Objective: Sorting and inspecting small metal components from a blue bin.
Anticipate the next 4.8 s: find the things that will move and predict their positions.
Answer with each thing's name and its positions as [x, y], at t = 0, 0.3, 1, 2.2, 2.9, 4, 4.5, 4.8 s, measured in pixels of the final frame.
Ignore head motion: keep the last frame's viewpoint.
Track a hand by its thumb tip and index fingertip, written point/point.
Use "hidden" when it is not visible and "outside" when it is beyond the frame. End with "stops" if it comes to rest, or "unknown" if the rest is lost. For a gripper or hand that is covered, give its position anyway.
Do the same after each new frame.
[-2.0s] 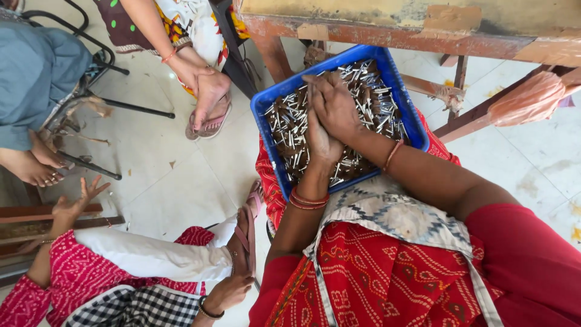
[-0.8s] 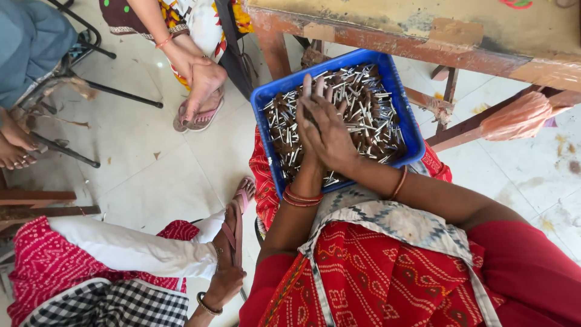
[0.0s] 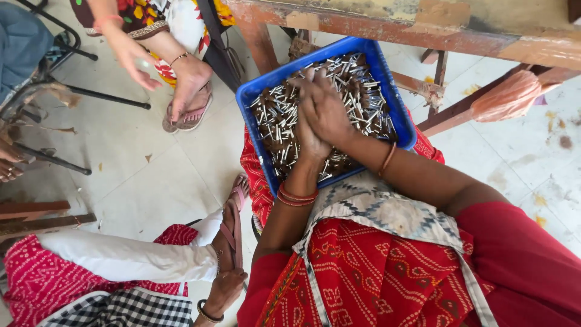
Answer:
left hand: [298, 96]/[312, 73] [290, 104]/[294, 79] [295, 104]/[298, 80] [295, 109]/[300, 84] [287, 100]/[299, 75] [293, 100]/[296, 77] [304, 104]/[324, 91] [303, 100]/[313, 78]
right hand: [305, 96]/[296, 75] [300, 113]/[292, 88] [301, 113]/[298, 87] [304, 116]/[292, 93] [302, 112]/[295, 88] [306, 114]/[302, 87] [312, 91]/[304, 66] [310, 98]/[305, 71]

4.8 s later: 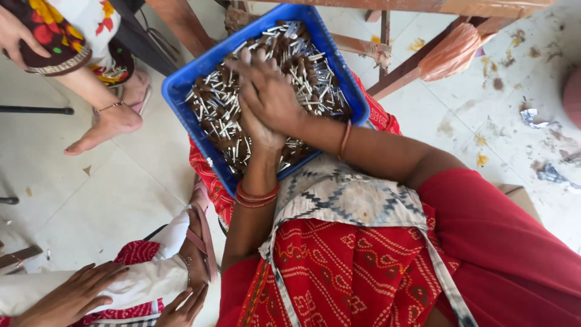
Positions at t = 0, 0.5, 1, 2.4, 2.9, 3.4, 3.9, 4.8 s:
left hand: [239, 86]/[245, 57] [240, 87]/[256, 64] [236, 85]/[258, 62] [221, 97]/[222, 65] [250, 90]/[264, 68] [233, 92]/[233, 61] [246, 96]/[256, 69] [230, 93]/[231, 62]
right hand: [244, 84]/[231, 53] [249, 88]/[232, 65] [249, 75]/[231, 59] [236, 106]/[227, 75] [250, 63]/[233, 40] [241, 111]/[230, 81] [245, 75]/[224, 52] [243, 114]/[233, 85]

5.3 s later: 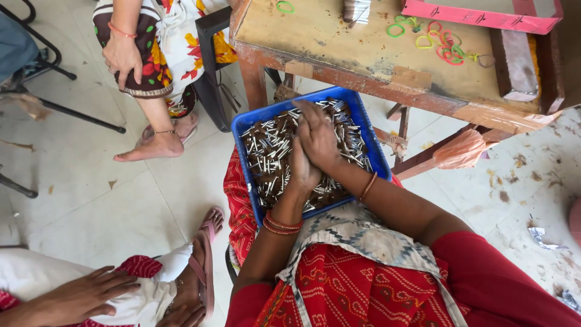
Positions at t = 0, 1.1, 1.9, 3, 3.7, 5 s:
left hand: [295, 133]/[313, 122] [298, 137]/[313, 123] [292, 123]/[306, 105] [277, 131]/[289, 106] [282, 127]/[297, 105] [287, 130]/[304, 114]
right hand: [302, 119]/[295, 100] [308, 118]/[307, 94] [300, 126]/[294, 105] [284, 140]/[285, 113] [293, 140]/[294, 112] [305, 115]/[302, 94]

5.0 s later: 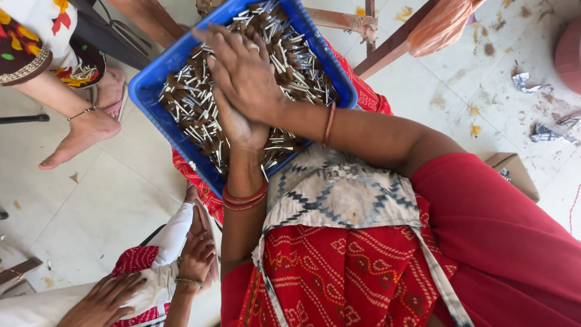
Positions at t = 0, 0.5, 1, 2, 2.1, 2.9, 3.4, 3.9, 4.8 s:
bundle of small metal tubes: hidden hidden hidden hidden hidden [244, 74] [233, 91] [214, 104] [229, 107]
left hand: [212, 83]/[225, 53] [197, 84]/[198, 51] [208, 83]/[220, 54] [212, 82]/[227, 54] [204, 83]/[218, 46] [211, 69]/[240, 50] [256, 81]/[250, 63] [234, 96]/[216, 78] [243, 94]/[203, 57]
right hand: [219, 61]/[201, 31] [211, 103]/[197, 64] [211, 54]/[195, 26] [207, 58]/[195, 19] [209, 66]/[198, 27] [240, 13]/[219, 22] [294, 35]/[256, 36] [278, 55]/[253, 54] [241, 123]/[227, 99]

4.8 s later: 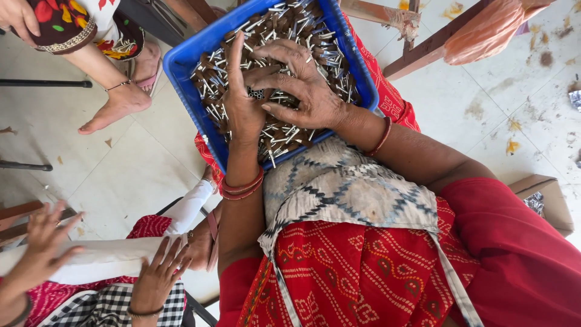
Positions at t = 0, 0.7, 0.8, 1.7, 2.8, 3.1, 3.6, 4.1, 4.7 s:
bundle of small metal tubes: [256, 92] [235, 78] [245, 78] [249, 83] [249, 83] [251, 84] [252, 86] [263, 88] [262, 92]
left hand: [271, 81]/[235, 40] [255, 69]/[250, 61] [265, 74]/[258, 63] [270, 75]/[267, 66] [265, 70]/[268, 67] [269, 71]/[268, 67] [267, 75]/[269, 69] [269, 88]/[238, 39] [275, 78]/[252, 41]
right hand: [267, 110]/[256, 84] [278, 73]/[275, 67] [279, 70]/[276, 63] [279, 80]/[281, 66] [282, 79]/[277, 66] [280, 77]/[281, 67] [292, 66]/[298, 62] [283, 80]/[281, 60] [269, 103]/[270, 91]

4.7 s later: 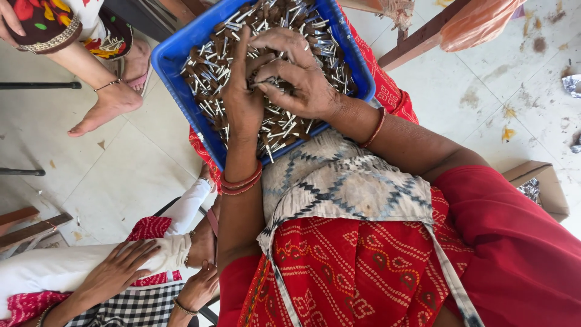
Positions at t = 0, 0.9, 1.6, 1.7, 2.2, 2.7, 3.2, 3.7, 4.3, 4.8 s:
bundle of small metal tubes: [254, 83] [242, 79] [242, 77] [243, 76] [243, 77] [249, 76] [251, 83] [244, 79] [237, 77] [241, 82]
left hand: [267, 68]/[242, 29] [267, 67]/[260, 54] [262, 62]/[261, 56] [262, 62]/[261, 57] [261, 64]/[261, 59] [255, 81]/[263, 56] [262, 79]/[243, 38] [266, 69]/[256, 55] [253, 67]/[251, 55] [255, 69]/[263, 61]
right hand: [262, 94]/[262, 82] [274, 68]/[277, 57] [289, 45]/[293, 40] [287, 47]/[288, 48] [266, 74]/[270, 59] [280, 66]/[278, 26] [257, 96]/[257, 66] [268, 61]/[263, 49] [267, 68]/[267, 54] [280, 52]/[287, 49]

